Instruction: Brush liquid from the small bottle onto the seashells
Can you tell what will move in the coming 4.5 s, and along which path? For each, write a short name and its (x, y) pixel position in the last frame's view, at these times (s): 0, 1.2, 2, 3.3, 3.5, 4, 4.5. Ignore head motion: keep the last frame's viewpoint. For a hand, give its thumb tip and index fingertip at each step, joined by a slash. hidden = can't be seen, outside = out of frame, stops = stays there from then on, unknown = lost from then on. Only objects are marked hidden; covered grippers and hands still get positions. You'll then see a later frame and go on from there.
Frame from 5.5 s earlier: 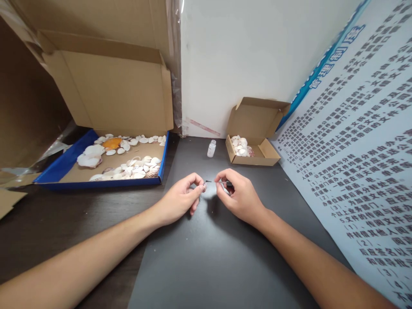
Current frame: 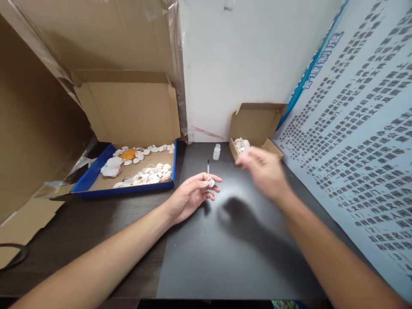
black bottle cap with brush: (209, 175) (218, 184) (226, 186) stops
left hand: (213, 184)/(216, 184) (216, 186)/(213, 189) (211, 179)/(205, 183) stops

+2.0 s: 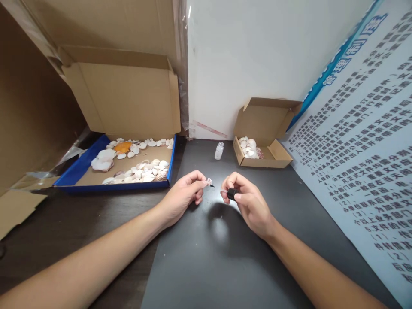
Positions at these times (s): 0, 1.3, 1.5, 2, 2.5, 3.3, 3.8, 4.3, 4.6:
right hand: (233, 195)/(232, 194) (227, 190)/(230, 192) (227, 191)/(231, 192) (226, 189)/(231, 192) (228, 190)/(233, 193) (227, 190)/(233, 193) (226, 190)/(233, 193) (226, 192)/(231, 191) (224, 199)/(224, 196)

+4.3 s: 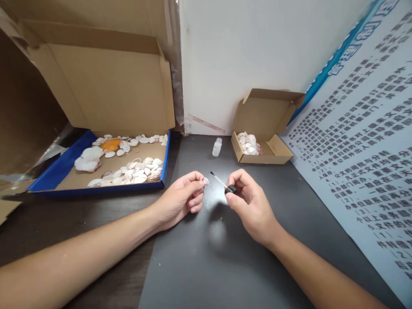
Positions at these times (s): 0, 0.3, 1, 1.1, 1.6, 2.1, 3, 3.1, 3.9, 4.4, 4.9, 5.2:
small striped seashell: (206, 181) (205, 183) (205, 185) stops
black bottle cap with brush: (226, 186) (225, 193) (224, 194) (224, 196) (222, 194) (226, 191) (225, 193) (229, 188) (224, 194) (227, 191) (223, 193) (224, 195)
right hand: (227, 194)/(232, 193) (225, 202)/(225, 199) (226, 205)/(220, 205) (226, 205)/(220, 205) (226, 201)/(220, 204) (230, 196)/(224, 202) (231, 196)/(225, 202) (232, 195)/(226, 200) (230, 198)/(225, 202) (230, 197)/(224, 201) (226, 200)/(221, 204) (226, 202)/(221, 206)

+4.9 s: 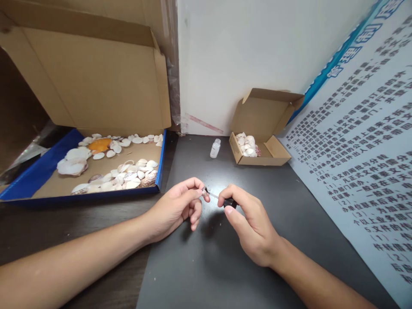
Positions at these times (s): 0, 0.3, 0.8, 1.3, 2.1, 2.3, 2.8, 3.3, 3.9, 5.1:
black bottle cap with brush: (224, 200) (225, 202) (226, 201) (228, 202) (227, 203) (227, 207) (228, 203) (227, 206) (225, 210) (228, 206)
right hand: (227, 207)/(221, 211) (227, 210)/(222, 214) (225, 210)/(226, 217) (227, 209)/(229, 217) (228, 211)/(230, 218) (228, 213)/(230, 222) (228, 212)/(231, 220) (227, 213)/(230, 220) (225, 215)/(229, 223) (229, 215)/(231, 224)

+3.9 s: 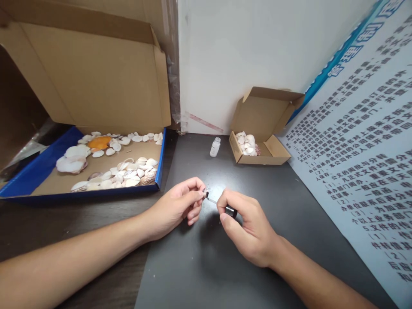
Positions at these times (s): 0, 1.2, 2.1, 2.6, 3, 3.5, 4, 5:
black bottle cap with brush: (225, 208) (227, 204) (226, 203) (226, 204) (227, 205) (231, 199) (226, 204) (226, 204)

